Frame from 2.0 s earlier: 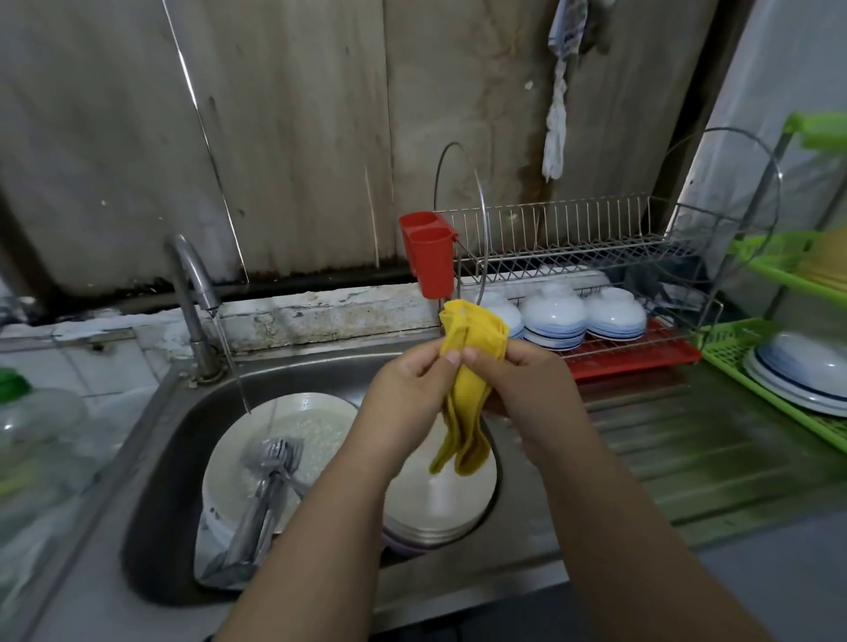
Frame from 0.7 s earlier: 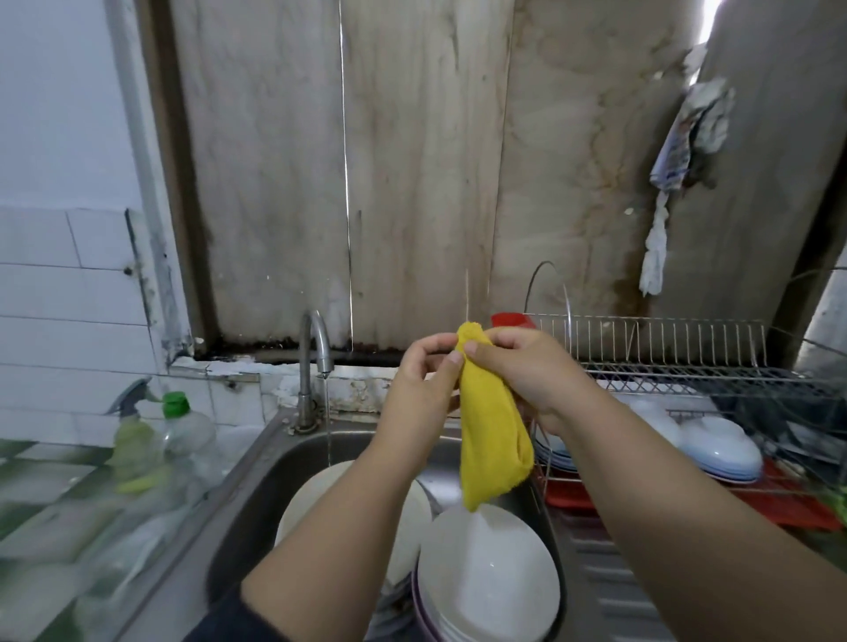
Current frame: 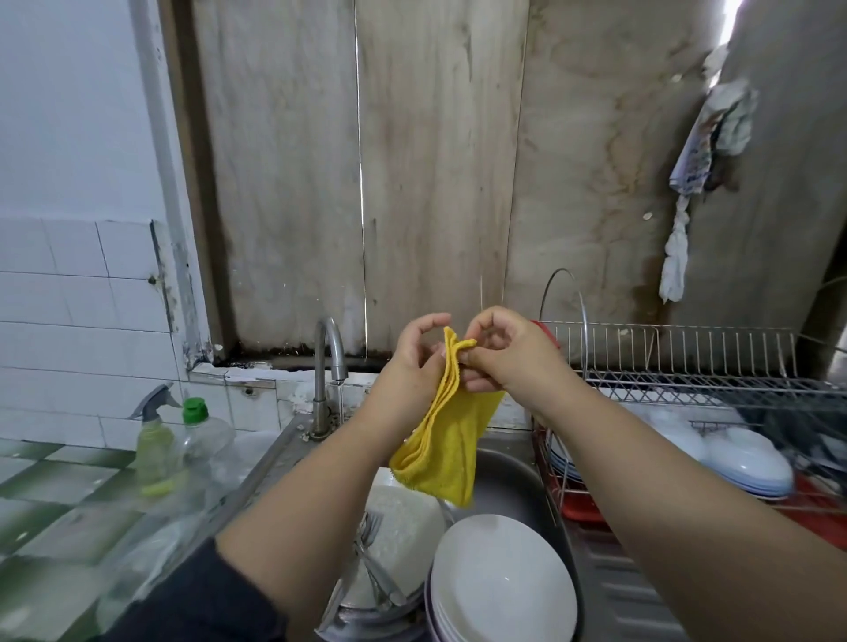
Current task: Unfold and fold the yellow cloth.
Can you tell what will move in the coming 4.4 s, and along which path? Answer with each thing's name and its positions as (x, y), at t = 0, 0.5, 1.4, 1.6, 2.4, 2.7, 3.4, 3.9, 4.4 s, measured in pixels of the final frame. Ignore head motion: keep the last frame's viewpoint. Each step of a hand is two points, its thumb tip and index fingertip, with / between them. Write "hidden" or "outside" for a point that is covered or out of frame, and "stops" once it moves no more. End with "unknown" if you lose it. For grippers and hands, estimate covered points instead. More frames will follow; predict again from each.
yellow cloth: (447, 430) (459, 402) (416, 341) (413, 335) (407, 320) (406, 322) (410, 312) (418, 299) (413, 303)
left hand: (451, 335)/(457, 314) (393, 288)/(403, 292) (270, 241)/(270, 236) (258, 235)/(258, 240) (259, 240)/(259, 244) (267, 244)/(264, 251) (259, 222)/(252, 235) (262, 217)/(267, 217) (264, 213)/(259, 195)
right hand: (451, 349)/(464, 340) (497, 305)/(514, 311) (539, 274)/(537, 258) (542, 271)/(545, 259) (544, 240)/(538, 247) (538, 235)/(524, 230) (549, 228)/(535, 232) (551, 229)/(537, 227) (548, 221)/(541, 225)

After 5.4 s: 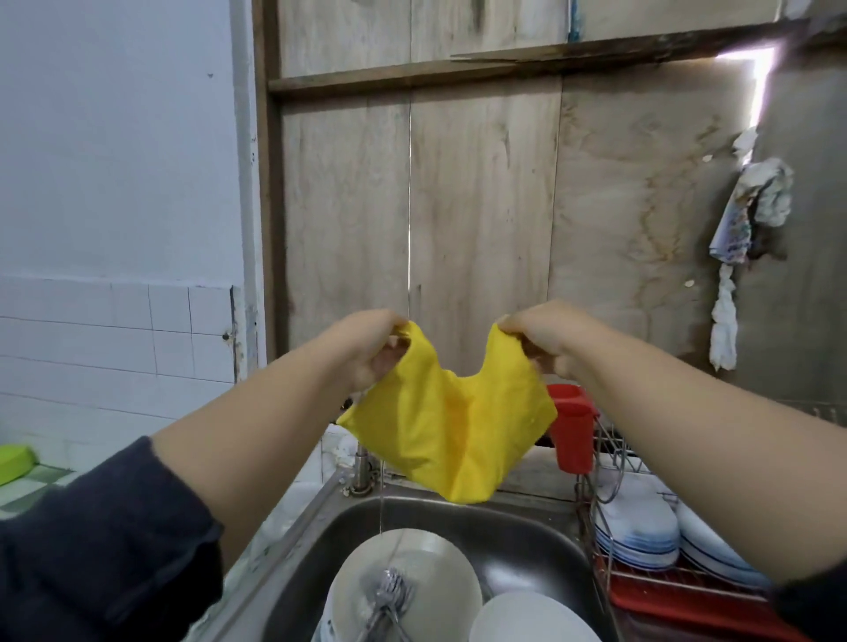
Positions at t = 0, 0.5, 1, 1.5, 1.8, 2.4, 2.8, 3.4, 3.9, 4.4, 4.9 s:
yellow cloth: (450, 421) (461, 432) (464, 408) (498, 396) (494, 397) (434, 519) (423, 562) (447, 582) (461, 580) (436, 586) (400, 568)
left hand: (401, 330)/(398, 332) (439, 314)/(463, 333) (453, 349)/(444, 349) (434, 358)/(414, 339) (468, 348)/(460, 347) (398, 453)/(405, 456) (384, 512)/(398, 505) (377, 562)/(377, 556) (390, 570)/(399, 550) (359, 557)/(353, 535) (350, 539)/(353, 538)
right hand: (494, 324)/(507, 333) (458, 318)/(463, 335) (502, 325)/(492, 316) (520, 302)/(506, 309) (496, 297)/(485, 297) (465, 524)/(466, 540) outside (513, 580)/(501, 561) (512, 522)/(497, 507) (501, 567)/(490, 537) (462, 605)/(446, 578)

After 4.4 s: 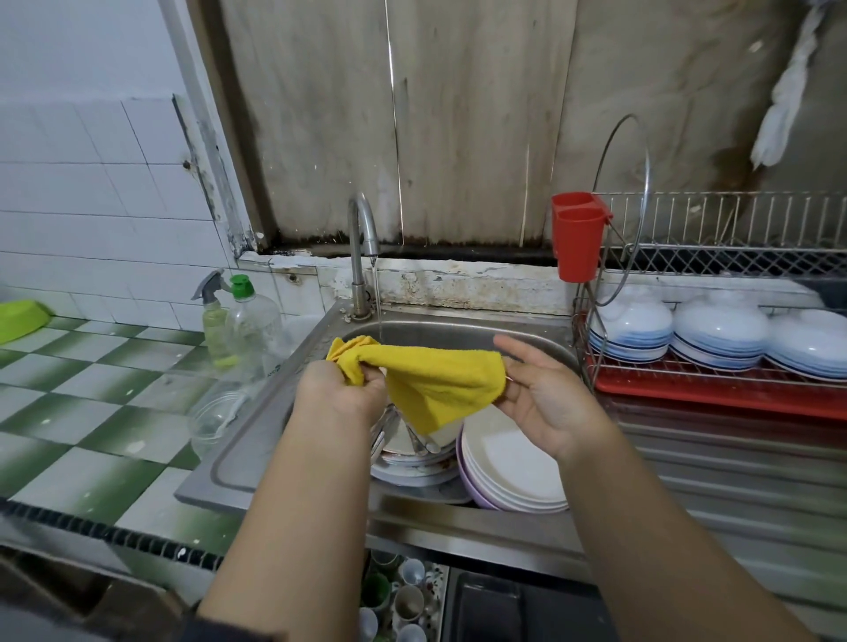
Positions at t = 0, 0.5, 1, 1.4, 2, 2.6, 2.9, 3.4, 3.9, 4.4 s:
yellow cloth: (430, 377) (395, 365) (378, 358) (388, 359) (414, 369) (394, 363) (381, 365) (407, 382) (464, 389) (483, 374)
left hand: (354, 358)/(344, 338) (343, 343)/(342, 338) (330, 328)/(324, 324) (330, 330)/(316, 304) (339, 350)/(331, 337) (382, 339)/(356, 328) (341, 340)/(333, 340) (330, 362)/(346, 359) (390, 369)/(400, 388) (419, 387)/(433, 342)
right hand: (493, 359)/(483, 336) (456, 393)/(441, 374) (423, 396)/(412, 402) (444, 374)/(444, 380) (478, 337)/(468, 349) (434, 411)/(398, 406) (422, 363)/(394, 380) (458, 353)/(447, 341) (502, 326)/(485, 315) (535, 351)/(523, 310)

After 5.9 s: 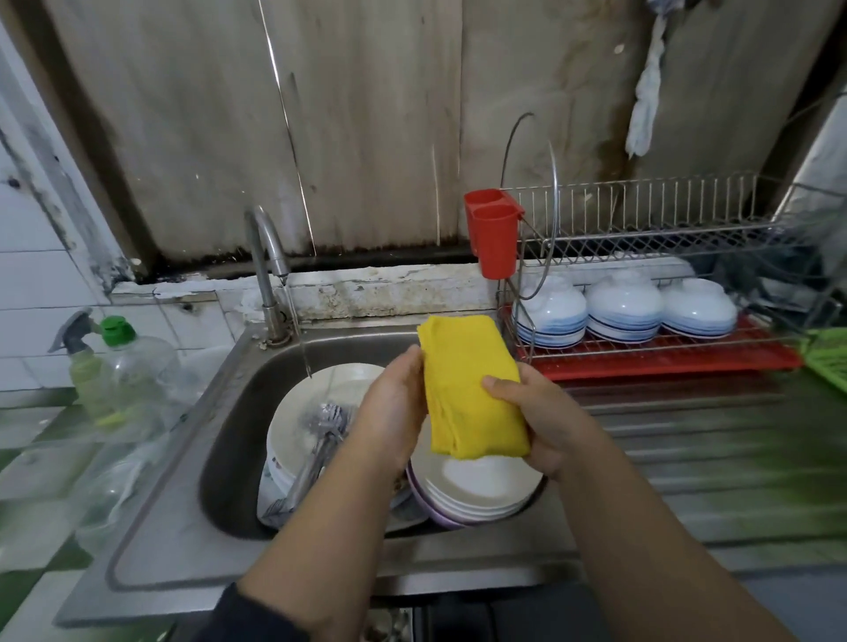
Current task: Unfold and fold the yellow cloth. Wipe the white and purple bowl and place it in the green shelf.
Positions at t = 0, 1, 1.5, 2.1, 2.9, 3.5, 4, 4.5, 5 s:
yellow cloth: (471, 387) (510, 463) (515, 463) (524, 451) (444, 420) (424, 331) (433, 405) (455, 335) (437, 350)
white bowl: (476, 470) (460, 449) (466, 446) (481, 416) (480, 385) (454, 358) (446, 340) (433, 287) (465, 292)
left hand: (423, 348)/(456, 346) (407, 447)/(413, 435) (416, 446)/(423, 415) (475, 423)/(439, 360) (432, 340)/(436, 337) (385, 300)/(423, 307) (382, 281)/(408, 298) (367, 229)/(383, 236) (440, 276)/(397, 255)
right hand: (476, 380)/(479, 370) (525, 450)/(518, 432) (524, 450)/(523, 426) (534, 441)/(538, 424) (418, 395)/(416, 389) (426, 332)/(407, 330) (427, 393)/(413, 395) (520, 382)/(442, 333) (431, 373)/(406, 340)

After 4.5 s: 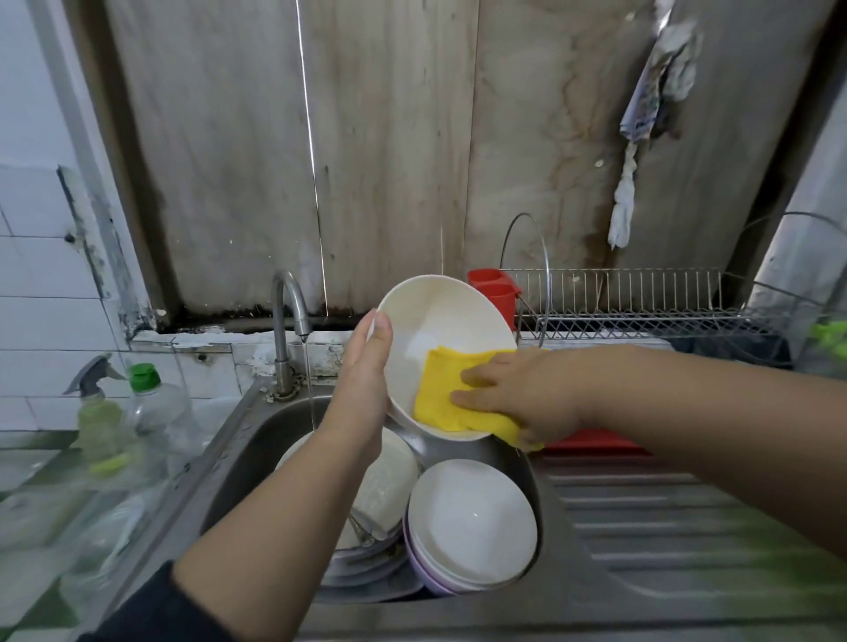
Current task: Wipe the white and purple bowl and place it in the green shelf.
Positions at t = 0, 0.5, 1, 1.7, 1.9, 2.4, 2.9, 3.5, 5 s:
yellow cloth: (457, 394) (440, 407) (453, 399) (455, 388) (450, 384) (456, 378) (497, 422) (437, 411) (479, 375)
white bowl: (445, 352) (468, 357) (451, 344) (461, 331) (464, 327) (467, 347) (435, 399) (394, 426) (415, 414)
left hand: (390, 300)/(397, 303) (448, 342)/(408, 320) (407, 304)/(420, 311) (442, 296)/(404, 306) (426, 303)/(405, 304) (446, 297)/(420, 310) (359, 408)/(405, 410) (331, 379)/(356, 396) (363, 355)/(386, 365)
right hand: (515, 441)/(445, 392) (434, 428)/(412, 397) (486, 416)/(430, 395) (468, 410)/(434, 388) (446, 411)/(427, 386) (421, 396)/(409, 381) (524, 365)/(464, 364) (424, 410)/(419, 363) (439, 328)/(434, 345)

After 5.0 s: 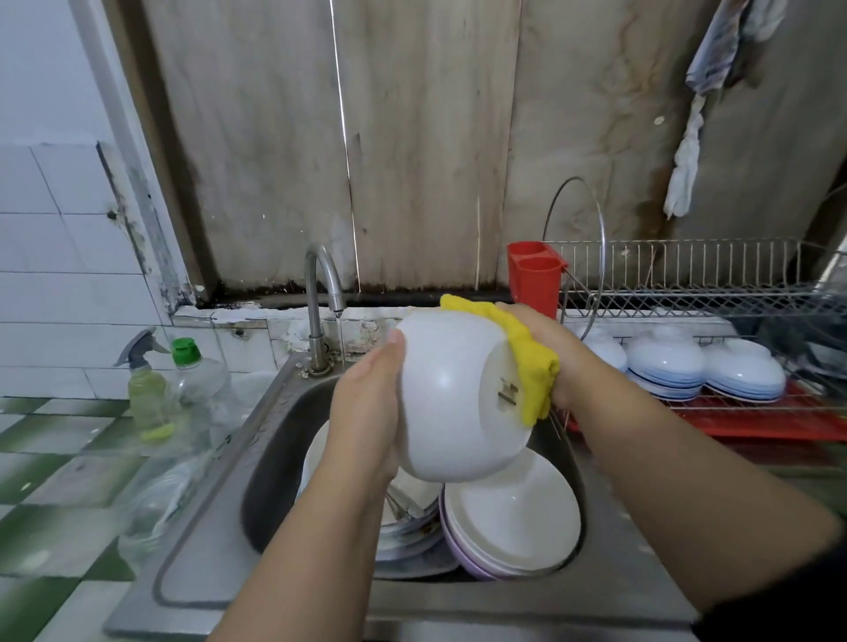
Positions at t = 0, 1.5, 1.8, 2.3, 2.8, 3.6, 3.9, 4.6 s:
yellow cloth: (524, 355) (546, 361) (488, 377) (527, 364) (668, 325) outside outside outside
white bowl: (457, 394) (485, 376) (504, 418) (518, 404) (689, 315) outside outside outside
left hand: (402, 331)/(426, 342) (460, 324)/(480, 327) (450, 327)/(504, 330) (521, 329)/(554, 337) (616, 290)/(629, 275) (831, 182)/(823, 200) outside outside
right hand: (481, 304)/(476, 322) (507, 329)/(498, 342) (456, 322)/(437, 312) (531, 395)/(525, 314) (719, 470)/(727, 269) outside outside outside

